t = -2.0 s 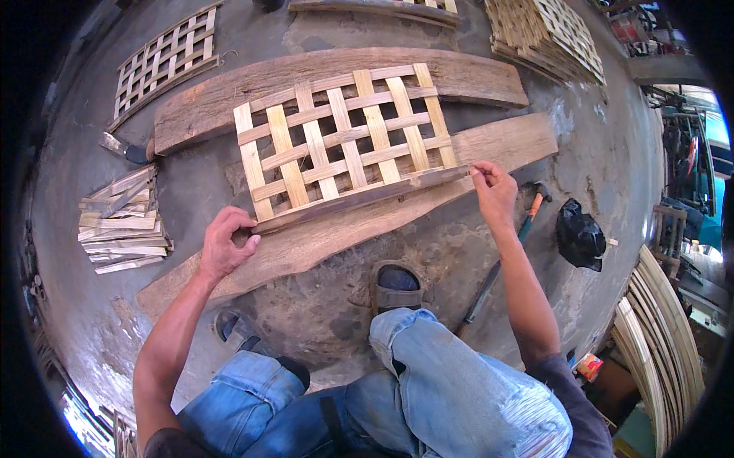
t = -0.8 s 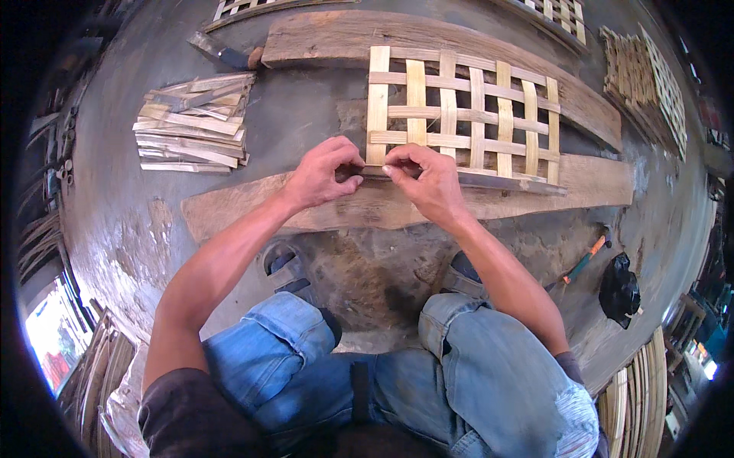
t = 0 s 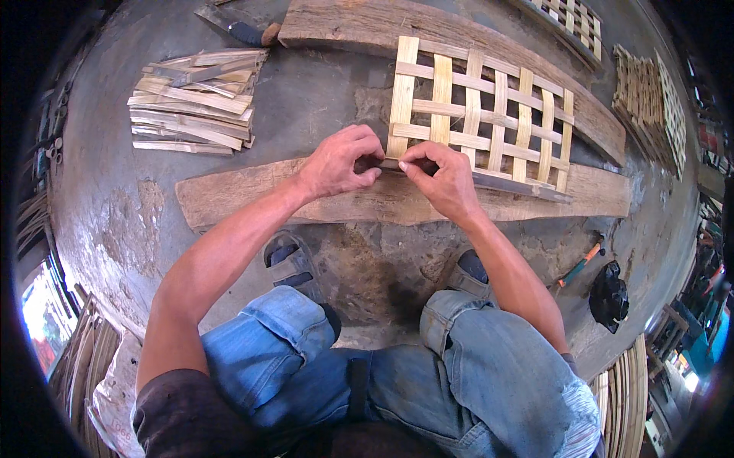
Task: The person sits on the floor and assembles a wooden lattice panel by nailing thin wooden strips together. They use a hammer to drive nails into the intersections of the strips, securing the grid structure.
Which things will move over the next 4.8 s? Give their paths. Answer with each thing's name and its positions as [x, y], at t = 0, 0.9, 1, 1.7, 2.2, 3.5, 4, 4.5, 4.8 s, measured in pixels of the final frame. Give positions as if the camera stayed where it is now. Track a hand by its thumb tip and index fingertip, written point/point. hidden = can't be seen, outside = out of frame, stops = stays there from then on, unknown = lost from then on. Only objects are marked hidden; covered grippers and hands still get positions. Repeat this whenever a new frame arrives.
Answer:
left hand: [370, 173]/[375, 158] [368, 174]/[370, 158] [368, 174]/[371, 157] [371, 174]/[375, 156] [376, 171]/[376, 155] [386, 173]/[395, 152] [389, 169]/[396, 148] [391, 168]/[397, 144] [392, 169]/[397, 141]

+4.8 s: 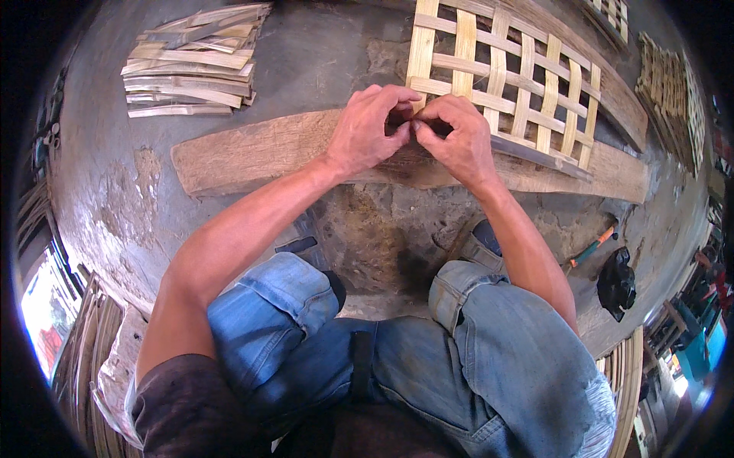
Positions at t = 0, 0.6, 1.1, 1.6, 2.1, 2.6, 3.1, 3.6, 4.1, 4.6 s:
claw hammer with orange and teal handle: [596, 244] [600, 237] [620, 264] [556, 221] [476, 169] [459, 156] [446, 154] [468, 124] [464, 118] [464, 118]
long dark bamboo edge strip: [509, 148] [504, 145] [531, 156] [510, 151] [512, 152] [513, 147] [508, 145] [512, 146] [506, 143] [505, 144]
left hand: [406, 127]/[414, 97] [389, 125]/[390, 105] [429, 127]/[434, 108] [405, 129]/[408, 112] [398, 126]/[399, 107] [406, 126]/[408, 107] [403, 125]/[407, 106] [407, 122]/[407, 102] [400, 122]/[402, 89] [401, 127]/[402, 111]
right hand: [419, 127]/[422, 118] [576, 248]/[581, 251] [616, 259]/[613, 262] [545, 231]/[538, 209] [464, 173]/[463, 159] [448, 161]/[452, 154] [436, 160]/[440, 152] [439, 123]/[467, 113] [433, 123]/[465, 110] [433, 123]/[462, 115]

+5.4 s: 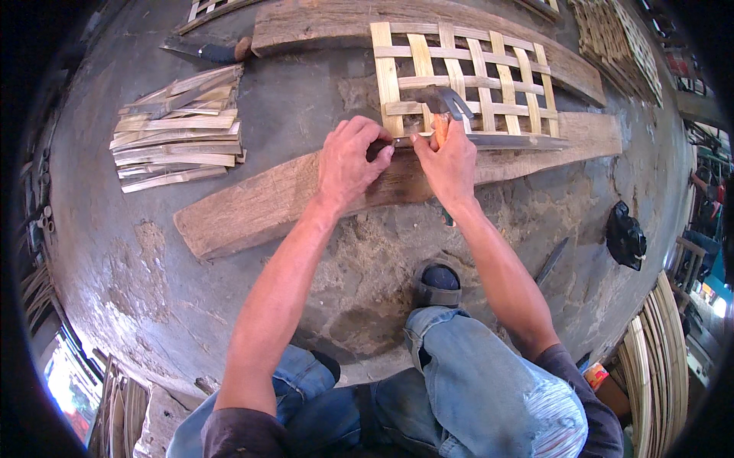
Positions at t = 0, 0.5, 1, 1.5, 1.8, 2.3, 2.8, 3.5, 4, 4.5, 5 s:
claw hammer with orange and teal handle: [440, 126] [439, 124] [489, 130] [483, 130] [485, 131] [485, 131] [484, 130] [478, 131] [479, 134] [491, 178] [462, 202]
left hand: [385, 150]/[382, 138] [385, 149]/[384, 138] [384, 149]/[382, 137] [418, 191]/[429, 161] [441, 190]/[449, 146] [446, 189]/[449, 143] [450, 188]/[447, 143] [423, 135]/[418, 117] [428, 144]/[420, 113] [427, 140]/[418, 108] [437, 141]/[442, 109]
right hand: [416, 137]/[440, 130] [410, 135]/[438, 134] [459, 135]/[485, 135] [452, 136]/[479, 134] [454, 135]/[480, 131] [455, 134]/[481, 136] [454, 134]/[481, 135] [448, 137]/[478, 131] [451, 139]/[478, 127] [481, 187]/[484, 166] [453, 217]/[456, 193]

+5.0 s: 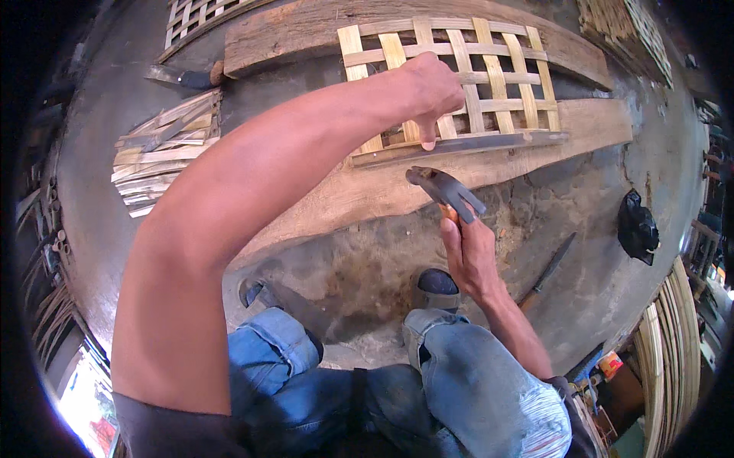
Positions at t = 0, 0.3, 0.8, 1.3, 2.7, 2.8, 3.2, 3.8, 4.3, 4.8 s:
claw hammer with orange and teal handle: [452, 211] [472, 220] [482, 212] [425, 179] [413, 160] [428, 159] [503, 144] [552, 177] [556, 402] [563, 432]
left hand: [424, 146]/[428, 111] [433, 147]/[449, 110] [429, 147]/[447, 112] [428, 145]/[445, 109] [428, 145]/[449, 109] [429, 141]/[450, 107] [421, 140]/[445, 110] [417, 274]/[422, 268] [288, 342]/[286, 335] [296, 350]/[297, 342]
right hand: [443, 227]/[446, 202] [446, 216]/[458, 205] [468, 220]/[465, 213] [419, 190]/[424, 166] [409, 175]/[423, 172] [422, 178]/[433, 174] [477, 137]/[489, 148] [539, 176]/[537, 186] [552, 399]/[555, 399] [560, 432]/[558, 432]

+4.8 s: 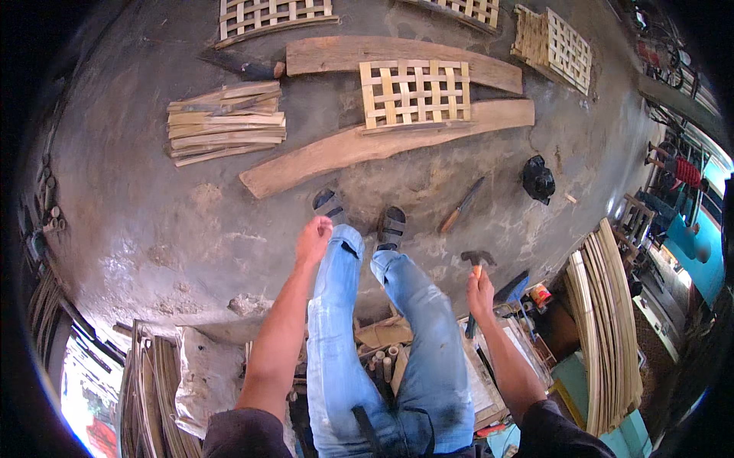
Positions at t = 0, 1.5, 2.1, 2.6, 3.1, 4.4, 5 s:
claw hammer with orange and teal handle: [476, 275] [455, 160] [417, 97] [476, 196] [465, 162] [393, 128] [393, 123]
left hand: [329, 229]/[328, 225] [344, 160]/[335, 149] [362, 136]/[357, 122] [340, 174]/[334, 169] [409, 135]/[412, 130] [396, 112]/[410, 103] [390, 113]/[433, 102]
right hand: [473, 273]/[474, 277] [449, 161]/[442, 164] [412, 100]/[413, 104] [475, 196]/[469, 195] [462, 164]/[459, 164] [394, 133]/[395, 126] [393, 130]/[395, 125]

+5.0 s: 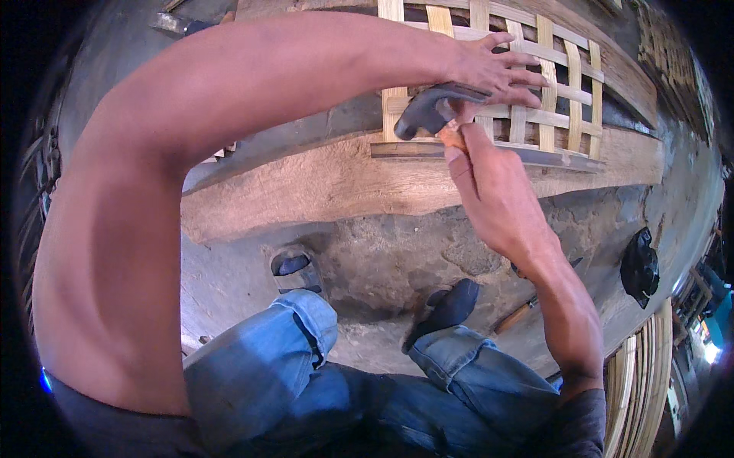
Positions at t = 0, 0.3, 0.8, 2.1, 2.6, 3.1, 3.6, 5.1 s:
claw hammer with orange and teal handle: [452, 136] [551, 168] [645, 409] [701, 197] [720, 192] [655, 84] [517, 83] [445, 137]
left hand: [448, 118]/[535, 108] [464, 131]/[539, 111] [420, 246]/[375, 195] [455, 150]/[445, 162] [459, 151]/[454, 161] [461, 148]/[456, 159] [465, 152]/[460, 166] [367, 155]/[364, 161]
right hand: [450, 153]/[456, 142] [549, 182]/[550, 168] [643, 414]/[637, 413] [702, 199]/[687, 197] [719, 193]/[704, 194] [660, 97]/[644, 91] [511, 82]/[523, 97] [437, 132]/[450, 152]

